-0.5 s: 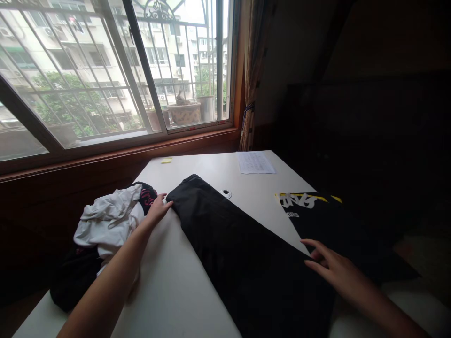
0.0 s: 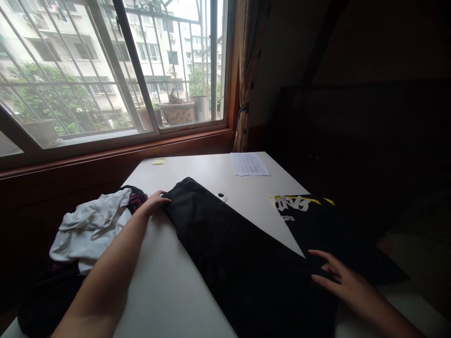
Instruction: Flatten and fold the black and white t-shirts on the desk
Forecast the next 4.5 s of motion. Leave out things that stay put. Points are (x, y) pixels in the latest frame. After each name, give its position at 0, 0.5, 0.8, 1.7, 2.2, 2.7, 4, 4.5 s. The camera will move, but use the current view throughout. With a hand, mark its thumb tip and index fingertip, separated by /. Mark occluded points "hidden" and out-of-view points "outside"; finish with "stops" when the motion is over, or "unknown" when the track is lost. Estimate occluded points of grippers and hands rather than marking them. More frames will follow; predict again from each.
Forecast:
black Nike t-shirt: (238, 258) (243, 256) (228, 251) (218, 249) (216, 251) stops
left hand: (175, 201)/(169, 195) (152, 224)/(145, 213) (139, 275)/(139, 256) (133, 309)/(141, 310) (125, 307)/(141, 289) (130, 311)/(143, 296) (125, 317)/(139, 306) (143, 304)/(144, 313)
right hand: (314, 271)/(310, 253) (307, 216)/(306, 208) (280, 193)/(280, 190) (200, 290)/(200, 290) (210, 282)/(207, 288) (211, 288)/(208, 294) (240, 275)/(233, 280) (284, 258)/(264, 252)

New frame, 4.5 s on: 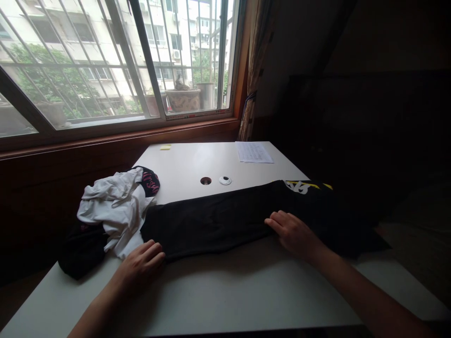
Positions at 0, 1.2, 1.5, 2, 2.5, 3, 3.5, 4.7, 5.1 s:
black Nike t-shirt: (222, 222) (226, 212) (225, 218) (223, 222) (225, 224) (224, 224) (223, 223) stops
left hand: (161, 256)/(162, 263) (141, 214)/(146, 208) (145, 248)/(154, 246) (148, 261)/(156, 265) (165, 212)/(168, 206) (165, 206)/(164, 207) (170, 223)/(171, 220) (144, 264)/(153, 268) (156, 264)/(161, 263)
right hand: (282, 228)/(265, 223) (294, 153)/(284, 151) (315, 185)/(310, 188) (320, 212)/(319, 217) (286, 185)/(283, 183) (272, 183)/(270, 184) (247, 189)/(245, 190) (289, 219)/(276, 219) (319, 216)/(308, 214)

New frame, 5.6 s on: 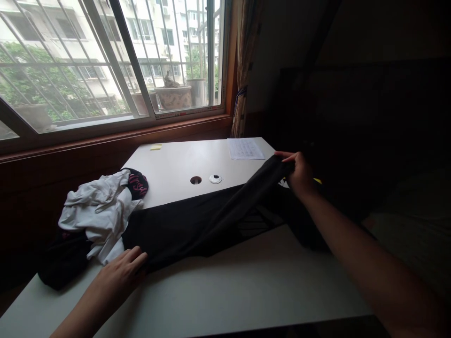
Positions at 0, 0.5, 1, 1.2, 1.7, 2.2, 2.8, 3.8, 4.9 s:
left hand: (139, 267)/(144, 266) (135, 269)/(144, 268) (164, 216)/(165, 217) (185, 206)/(186, 205) (184, 200)/(188, 201) (187, 197)/(187, 199) (188, 196)/(193, 191) (166, 222)/(169, 207) (130, 277)/(141, 276)
right hand: (283, 166)/(280, 159) (307, 207)/(297, 203) (303, 195)/(295, 197) (274, 184)/(268, 185) (261, 180)/(258, 182) (259, 176)/(258, 177) (248, 181)/(245, 180) (261, 180)/(260, 173) (214, 253)/(213, 254)

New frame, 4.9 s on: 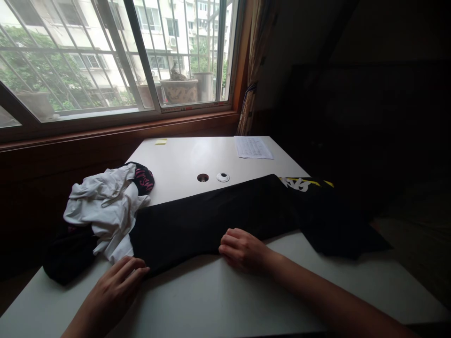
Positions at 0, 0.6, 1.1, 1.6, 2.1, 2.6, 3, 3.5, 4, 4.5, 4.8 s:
left hand: (139, 276)/(150, 275) (196, 259)/(200, 232) (169, 268)/(173, 242) (155, 273)/(169, 261) (147, 282)/(159, 272) (145, 284)/(157, 274) (141, 286)/(149, 281) (156, 266)/(164, 254) (171, 224)/(168, 207) (166, 222)/(160, 207) (164, 223)/(158, 208)
right hand: (224, 254)/(223, 255) (224, 277)/(212, 249) (280, 248)/(264, 236) (295, 231)/(283, 226) (312, 220)/(303, 219) (319, 206)/(310, 207) (319, 216)/(310, 221) (287, 207)/(276, 202) (240, 195)/(238, 184) (255, 185)/(257, 176) (256, 185)/(258, 177)

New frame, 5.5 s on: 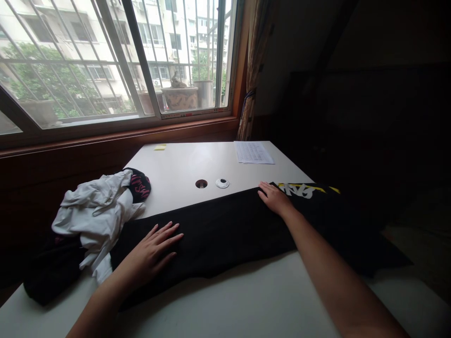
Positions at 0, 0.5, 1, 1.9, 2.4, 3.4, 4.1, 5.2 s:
left hand: (173, 252)/(185, 236) (172, 254)/(183, 237) (166, 245)/(170, 224) (164, 242)/(165, 222) (164, 244)/(166, 224) (188, 265)/(194, 236) (170, 247)/(174, 224) (166, 244)/(171, 225)
right hand: (259, 192)/(256, 184) (259, 192)/(256, 185) (261, 190)/(260, 184) (239, 204)/(232, 200) (232, 207)/(228, 195) (234, 205)/(231, 192) (225, 214)/(222, 197) (243, 266)/(229, 236)

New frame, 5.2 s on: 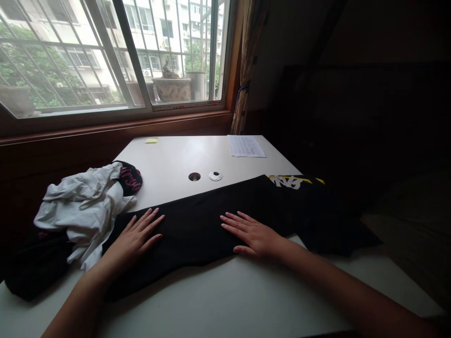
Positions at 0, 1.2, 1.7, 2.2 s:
black Nike t-shirt: (203, 228) (207, 228) (187, 265) (203, 264)
left hand: (158, 236)/(164, 217) (98, 285)/(118, 259) unknown
right hand: (234, 253)/(221, 226) (314, 215)/(302, 207) (338, 196)/(336, 188) (275, 207)/(271, 193)

